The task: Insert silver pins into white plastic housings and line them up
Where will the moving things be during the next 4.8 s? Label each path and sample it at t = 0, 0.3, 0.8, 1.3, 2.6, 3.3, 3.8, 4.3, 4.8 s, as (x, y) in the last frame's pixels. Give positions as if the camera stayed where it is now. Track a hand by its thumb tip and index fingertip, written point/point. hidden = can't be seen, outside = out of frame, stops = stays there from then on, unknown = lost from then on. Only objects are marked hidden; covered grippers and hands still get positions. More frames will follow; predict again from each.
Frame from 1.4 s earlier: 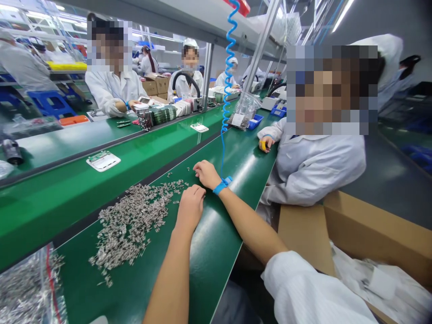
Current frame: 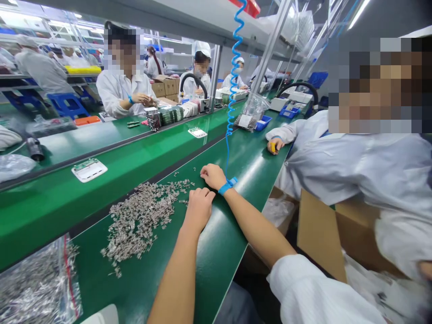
small bunch of silver pins: hidden hidden hidden hidden hidden hidden (180, 186) (179, 189) (170, 190)
left hand: (208, 201)/(214, 199) (208, 199)/(214, 197) (206, 198)/(214, 197) (203, 197)/(213, 195) (202, 195)/(212, 194) (208, 193)/(211, 194) (182, 182)/(180, 184) (182, 189)/(181, 182) (173, 193)/(175, 185)
right hand: (202, 175)/(201, 176) (204, 172)/(201, 173) (202, 173)/(200, 174) (201, 172)/(200, 173) (199, 171)/(199, 174) (203, 170)/(197, 160) (185, 186)/(183, 183) (195, 174)/(193, 174) (198, 173)/(196, 176)

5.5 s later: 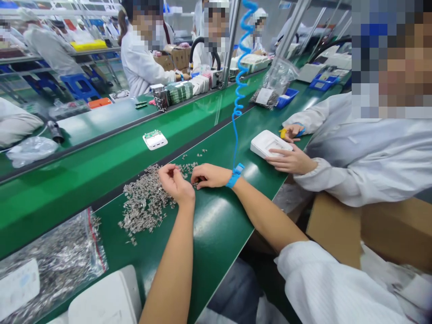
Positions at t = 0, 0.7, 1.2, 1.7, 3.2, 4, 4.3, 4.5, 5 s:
white plastic housing: (270, 146) (270, 146) (270, 146) (270, 146) (240, 199) (242, 194) (237, 241) (202, 272) (166, 274)
left hand: (176, 172)/(176, 169) (201, 177)/(202, 169) (194, 180)/(196, 172) (237, 184)/(238, 176) (230, 189)/(226, 192) (232, 188)/(229, 190) (220, 247)/(217, 247) (184, 301)/(184, 302) (221, 232)/(222, 223)
right hand: (197, 190)/(194, 188) (198, 171)/(196, 174) (199, 158)/(200, 157) (220, 151)/(219, 152) (236, 190)/(234, 188) (244, 192)/(236, 191) (237, 222)/(228, 227) (216, 193)/(210, 194) (198, 157)/(197, 161)

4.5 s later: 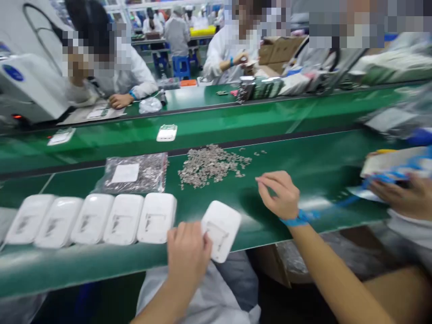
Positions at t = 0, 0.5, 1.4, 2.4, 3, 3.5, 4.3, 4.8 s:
white plastic housing: (219, 230) (200, 210) (197, 216) (187, 209) stops
left hand: (202, 234)/(202, 234) (252, 212)/(257, 205) (197, 219)/(193, 209) (279, 173)/(284, 172) (266, 154)/(265, 151) (267, 151)/(266, 151) (265, 148)/(262, 150) (265, 148)/(261, 152)
right hand: (263, 184)/(257, 181) (257, 150)/(254, 153) (271, 153)/(264, 146) (284, 149)/(279, 148) (269, 150)/(271, 150) (267, 149)/(271, 150) (266, 148)/(268, 151) (271, 149)/(264, 148)

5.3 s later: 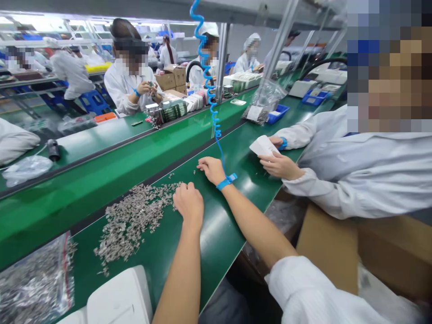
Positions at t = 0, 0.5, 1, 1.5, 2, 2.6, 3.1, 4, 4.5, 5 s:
white plastic housing: (265, 148) (265, 148) (265, 148) (265, 148) (245, 175) (218, 211) (209, 212) (215, 209) (220, 206) (215, 207)
left hand: (193, 189)/(194, 189) (191, 179)/(190, 177) (182, 179)/(181, 178) (186, 177)/(184, 175) (205, 182)/(203, 177) (216, 192)/(212, 185) (205, 185)/(207, 181) (204, 188)/(205, 181) (206, 190)/(207, 188) (210, 193)/(211, 192)
right hand: (200, 165)/(197, 166) (185, 177)/(185, 175) (184, 178)/(183, 176) (188, 178)/(186, 173) unknown

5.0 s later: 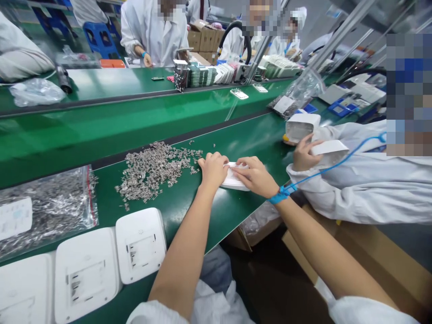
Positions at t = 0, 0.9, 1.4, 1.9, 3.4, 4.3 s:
white plastic housing: (234, 177) (236, 178) (235, 178) (197, 236) (182, 222) (182, 222)
white plastic housing: (302, 128) (302, 128) (302, 128) (302, 128) (234, 180) (227, 202)
left hand: (228, 166)/(228, 165) (228, 167)/(228, 169) (230, 171)/(228, 171) (192, 248)/(185, 233) (245, 216)/(239, 198) (244, 214)/(238, 211)
right hand: (236, 174)/(231, 171) (236, 173)/(231, 172) (240, 176)/(234, 175) (203, 217)/(195, 214) (244, 172)/(236, 169) (229, 189)/(227, 191)

